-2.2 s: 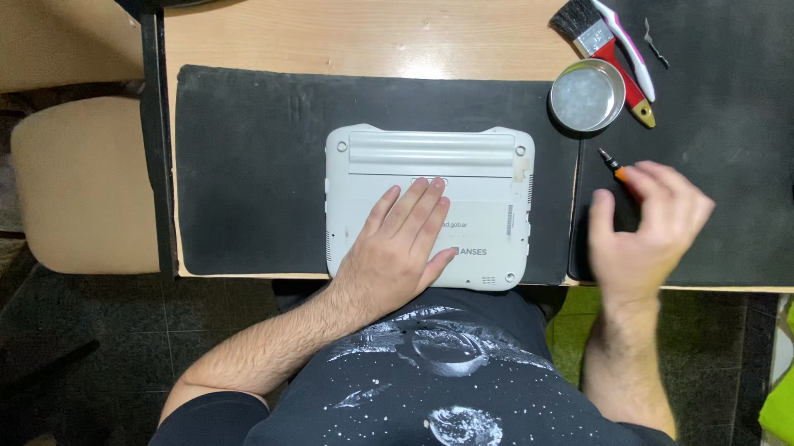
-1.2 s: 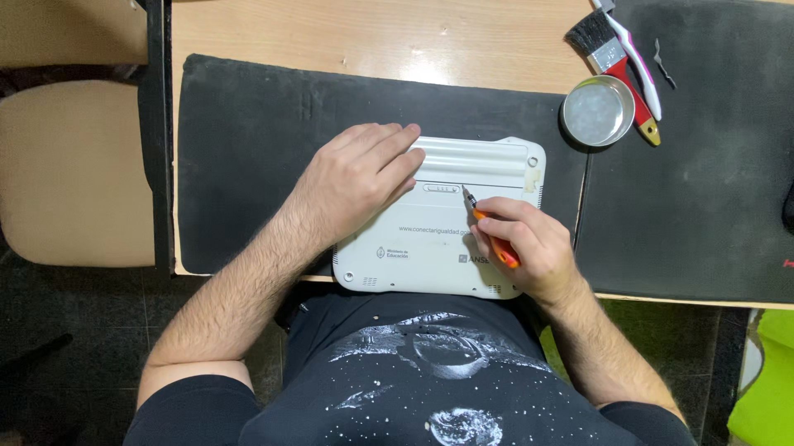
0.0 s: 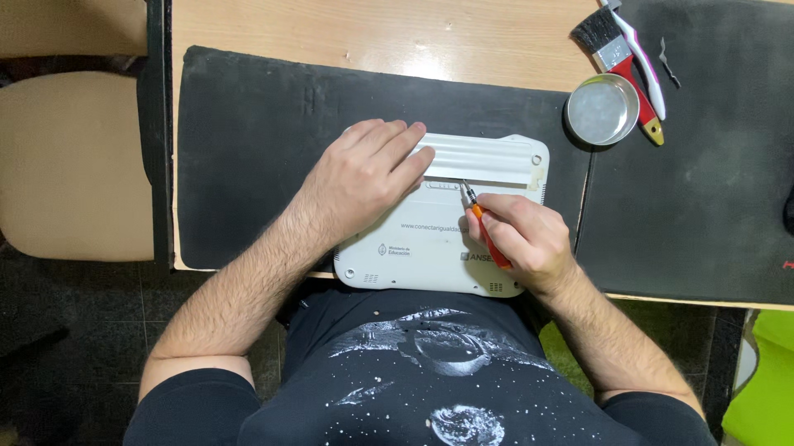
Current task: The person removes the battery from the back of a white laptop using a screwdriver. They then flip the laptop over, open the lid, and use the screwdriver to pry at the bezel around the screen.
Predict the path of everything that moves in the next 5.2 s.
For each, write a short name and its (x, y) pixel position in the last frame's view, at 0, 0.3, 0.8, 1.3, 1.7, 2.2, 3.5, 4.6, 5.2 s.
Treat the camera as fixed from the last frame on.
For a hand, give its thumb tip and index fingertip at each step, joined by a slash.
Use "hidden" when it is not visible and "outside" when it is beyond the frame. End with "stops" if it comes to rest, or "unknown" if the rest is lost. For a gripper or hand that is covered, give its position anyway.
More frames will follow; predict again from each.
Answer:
white laptop: (442, 214) (439, 219) (439, 219) (439, 219) (439, 219) (439, 219) (439, 219) (431, 209) (426, 205)
laptop battery: (449, 156) (455, 151) (456, 127) (336, 83) (295, 88) (289, 82) outside outside outside
orange screwdriver: (485, 227) (493, 225) (496, 232) (503, 234) (505, 236) (506, 241) (516, 239) (573, 204) (599, 184)
left hand: (430, 176)/(431, 152) (432, 158)/(435, 143) (451, 110)/(431, 107) (307, 34)/(297, 64) (298, 117)/(265, 78) (294, 101)/(302, 64) (304, 40)/outside (358, 136)/(371, 113) (336, 166)/(318, 134)
right hand: (472, 212)/(482, 224) (478, 207)/(488, 217) (475, 215)/(491, 224) (475, 224)/(502, 227) (477, 225)/(505, 228) (478, 228)/(506, 232) (486, 224)/(514, 229) (581, 171)/(576, 175) (583, 191)/(595, 151)

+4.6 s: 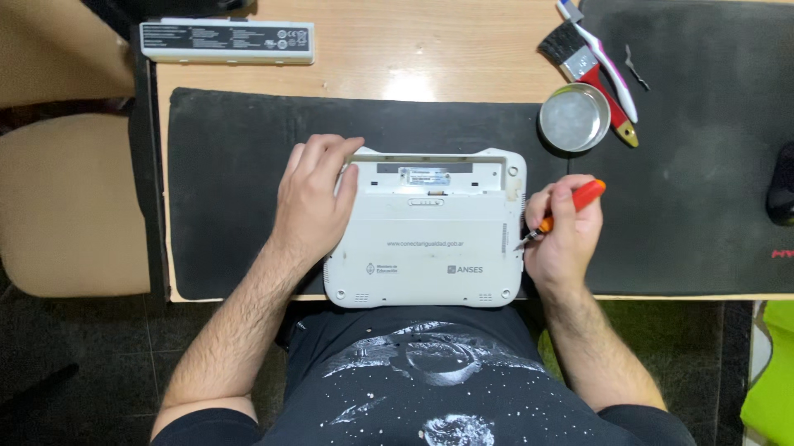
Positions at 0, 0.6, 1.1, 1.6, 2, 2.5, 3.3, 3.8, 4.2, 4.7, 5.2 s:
white laptop: (424, 228) (418, 225) (422, 226) (382, 227) (458, 255) (546, 232) (424, 237) (422, 239) (431, 248) (424, 190) (426, 182)
orange screwdriver: (561, 213) (594, 191) (597, 208) stops
left hand: (350, 165)/(360, 143) (331, 195)/(312, 166) (343, 209)/(325, 187) (236, 295)/(269, 169) (410, 285)/(419, 202) (427, 254)/(420, 195) (356, 301)/(355, 241) (333, 333)/(352, 258) (317, 351)/(344, 256) (282, 74)/(303, 88) (316, 121)/(335, 98)
right hand: (565, 183)/(560, 186) (570, 200)/(578, 161) (509, 225)/(534, 184) (459, 222)/(484, 185) (527, 239)/(461, 179) (642, 242)/(680, 172) (498, 239)/(528, 184) (530, 247)/(523, 194) (572, 257)/(521, 192) (508, 256)/(525, 184) (510, 317)/(514, 212)

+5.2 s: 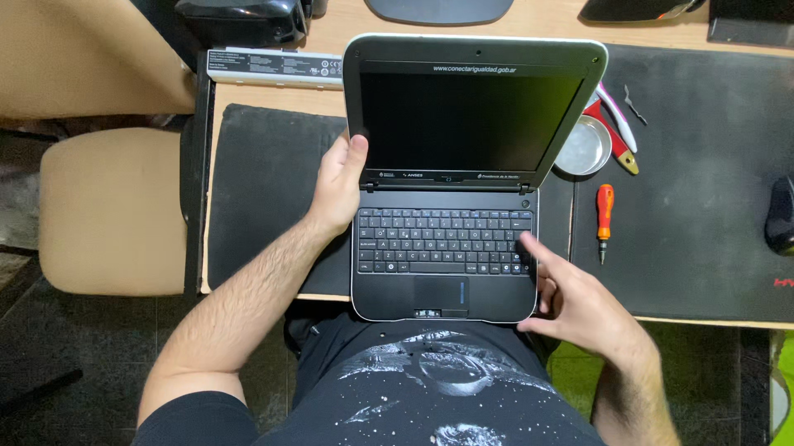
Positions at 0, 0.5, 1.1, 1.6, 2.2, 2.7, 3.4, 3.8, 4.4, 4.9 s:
white laptop: (449, 198) (449, 229) (448, 305) stops
left hand: (357, 139)/(373, 122) (350, 161)/(364, 144) (365, 248)/(348, 261) (373, 263)/(342, 268) (362, 271)/(348, 272) (370, 192)/(356, 195) (394, 152)/(387, 154) (396, 155)/(387, 159) stops
right hand: (525, 332)/(529, 232) (556, 301)/(543, 293) (570, 372)/(552, 362) (570, 352)/(549, 346) (532, 345)/(527, 351) (514, 227)/(515, 219) (478, 162)/(488, 164) (503, 144)/(514, 144) (584, 115)/(591, 118) (602, 122)/(593, 110)

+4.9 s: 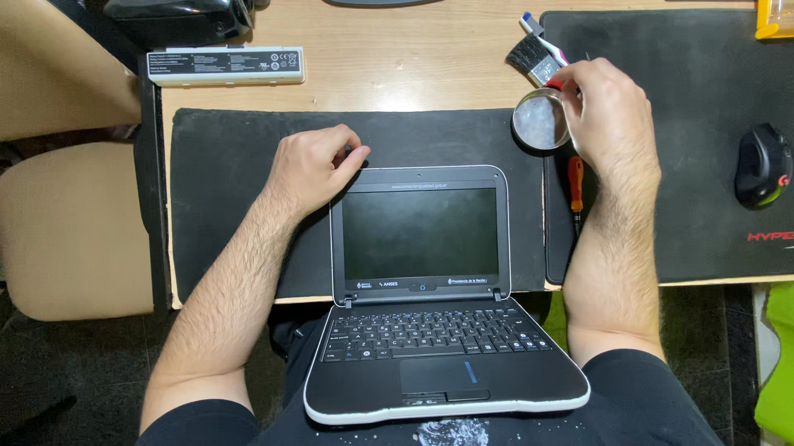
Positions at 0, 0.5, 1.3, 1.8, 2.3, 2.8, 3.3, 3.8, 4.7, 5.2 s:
orange screwdriver: (576, 193) (576, 193) (326, 145) (332, 147) (332, 151) (328, 159) (320, 173) (312, 170) (316, 168) (316, 162)
left hand: (361, 149)/(353, 155) (349, 143)/(339, 150) (329, 184)/(338, 179) (328, 182)/(332, 182) (325, 182)/(333, 180) (328, 186)/(335, 175) (332, 184)/(324, 179) (326, 182)/(334, 183) (342, 175)/(313, 182) (337, 178)/(335, 173)
right hand: (565, 93)/(556, 82) (595, 141)/(589, 134) (335, 161)/(333, 131) (334, 165)/(338, 134) (334, 166)/(339, 138) (336, 171)/(330, 142) (316, 185)/(317, 170) (323, 162)/(327, 152) (331, 157)/(318, 134) (334, 139)/(309, 112)

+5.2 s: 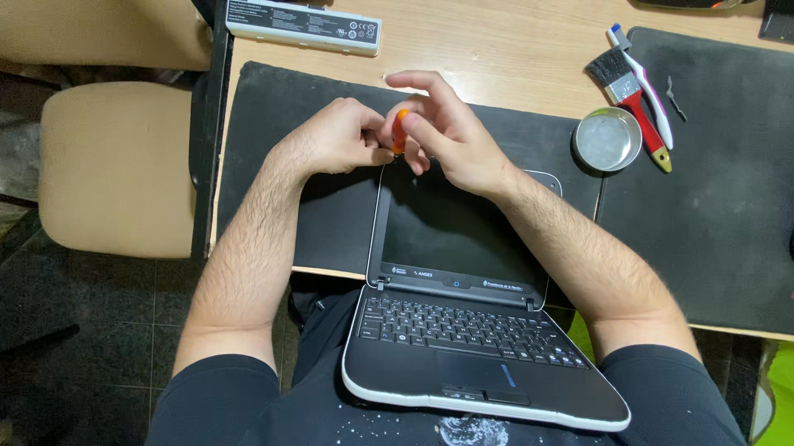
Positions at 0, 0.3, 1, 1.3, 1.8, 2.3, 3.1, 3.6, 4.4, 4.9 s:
right hand: (406, 116)/(386, 84) (399, 120)/(388, 112) (398, 130)/(394, 116) (400, 132)/(394, 108) (407, 118)/(391, 110) (409, 119)/(386, 99) stops

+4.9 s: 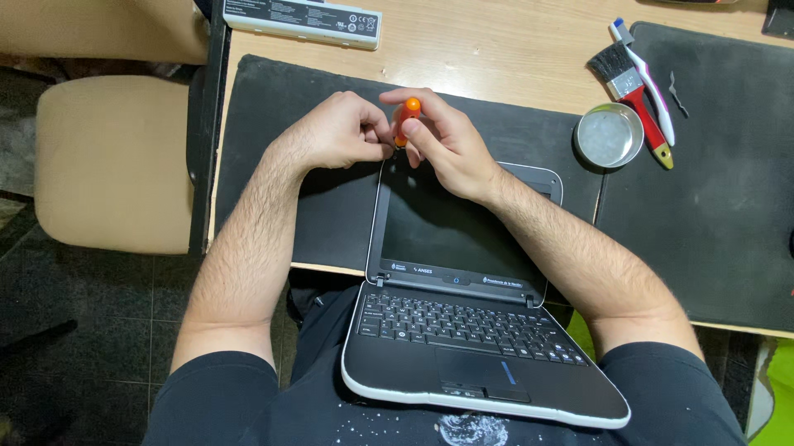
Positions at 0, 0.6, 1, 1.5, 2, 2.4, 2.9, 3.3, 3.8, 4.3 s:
orange screwdriver: (406, 126) (404, 131) (404, 132) (413, 123) (659, 95) (678, 99) (698, 85) (676, 86) (605, 159) (601, 163)
right hand: (410, 119)/(388, 99) (393, 138)/(399, 120) (398, 133)/(403, 119) (431, 108)/(403, 93) (613, 116)/(627, 86) (648, 105)/(661, 99) (682, 93)/(679, 101) (656, 95)/(660, 94) (571, 171)/(590, 155) (568, 173)/(585, 158)

